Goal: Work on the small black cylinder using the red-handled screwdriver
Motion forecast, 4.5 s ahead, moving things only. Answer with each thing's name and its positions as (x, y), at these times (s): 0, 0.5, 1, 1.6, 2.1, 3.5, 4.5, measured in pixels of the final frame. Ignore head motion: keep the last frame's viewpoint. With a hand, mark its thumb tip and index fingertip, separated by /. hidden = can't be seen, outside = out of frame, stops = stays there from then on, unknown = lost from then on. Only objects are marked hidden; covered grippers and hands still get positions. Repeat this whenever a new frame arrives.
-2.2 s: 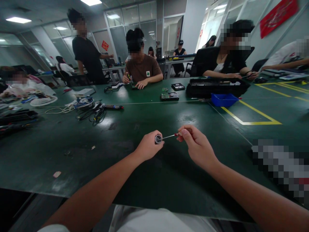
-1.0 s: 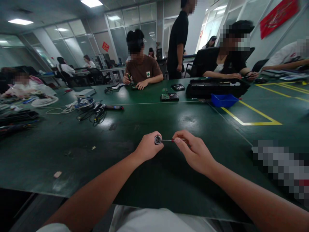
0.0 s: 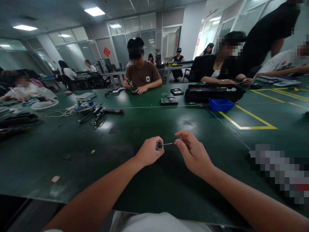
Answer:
red-handled screwdriver: (175, 143) (175, 142) (179, 135) (176, 137) (174, 143) stops
right hand: (176, 140)/(174, 136) (178, 140)/(175, 137) (184, 128)/(181, 132) (180, 134)/(177, 135) (177, 143)/(172, 138) (176, 141)/(172, 133) (176, 142)/(173, 137)

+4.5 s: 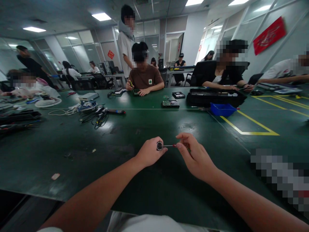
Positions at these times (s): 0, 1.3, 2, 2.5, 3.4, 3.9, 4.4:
red-handled screwdriver: (176, 146) (178, 142) (178, 146) (177, 145) (179, 139) (179, 139) (180, 144)
right hand: (178, 144)/(175, 138) (181, 138)/(178, 140) (181, 143)/(176, 138) (179, 144)/(177, 140) (183, 134)/(180, 137) (183, 135)/(180, 138) (183, 140)/(178, 140)

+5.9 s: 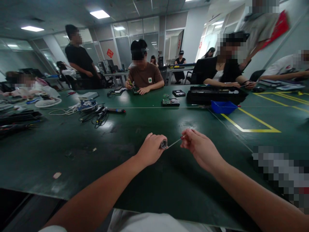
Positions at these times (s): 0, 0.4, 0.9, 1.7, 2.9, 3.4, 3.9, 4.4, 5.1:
red-handled screwdriver: (182, 137) (179, 136) (179, 144) (177, 144) (177, 144) (176, 143) (177, 141) (183, 135) (179, 141)
right hand: (185, 128)/(181, 134) (183, 132)/(179, 134) (178, 138)/(178, 136) (176, 140)/(173, 138) (178, 139)/(174, 135) (178, 139)/(175, 142) (179, 139)/(176, 136) (188, 128)/(184, 131) (182, 136)/(179, 139)

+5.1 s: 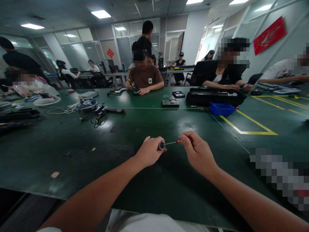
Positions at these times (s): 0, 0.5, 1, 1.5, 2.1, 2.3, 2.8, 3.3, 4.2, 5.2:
red-handled screwdriver: (179, 142) (177, 143) (177, 143) (184, 136) (177, 139) (178, 138) (177, 142) (177, 142) stops
right hand: (182, 137)/(179, 140) (180, 140)/(176, 138) (179, 139)/(175, 138) (188, 129)/(184, 134) (179, 136)/(178, 139) (179, 135)/(178, 137) (179, 138)/(177, 139) (179, 139)/(176, 135) (177, 143)/(172, 138) (177, 145)/(171, 137)

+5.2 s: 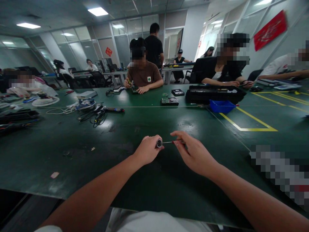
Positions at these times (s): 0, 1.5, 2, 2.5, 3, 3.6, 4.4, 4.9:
red-handled screwdriver: (174, 142) (177, 137) (176, 140) (181, 133) (177, 136) (176, 139) (179, 135) (179, 135)
right hand: (176, 143)/(170, 136) (180, 132)/(177, 137) (179, 136)/(175, 135) (185, 126)/(182, 130) (180, 131)/(177, 133) (178, 135)/(176, 137) (182, 129)/(179, 133) (182, 130)/(179, 132)

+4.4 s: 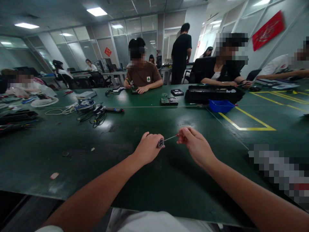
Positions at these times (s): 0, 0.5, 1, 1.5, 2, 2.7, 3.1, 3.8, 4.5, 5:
left hand: (162, 146)/(162, 143) (162, 145)/(160, 142) (162, 147)/(161, 143) (162, 148)/(161, 144) (163, 148)/(161, 144) (163, 148)/(162, 145) (162, 147)/(161, 141) (168, 152)/(167, 148) (169, 151)/(168, 150) (161, 136)/(162, 139)
right hand: (182, 128)/(179, 132) (182, 129)/(179, 132) (178, 136)/(176, 136) (180, 134)/(178, 136) (177, 137)/(176, 138) (177, 138)/(176, 139) (179, 135)/(178, 136) stops

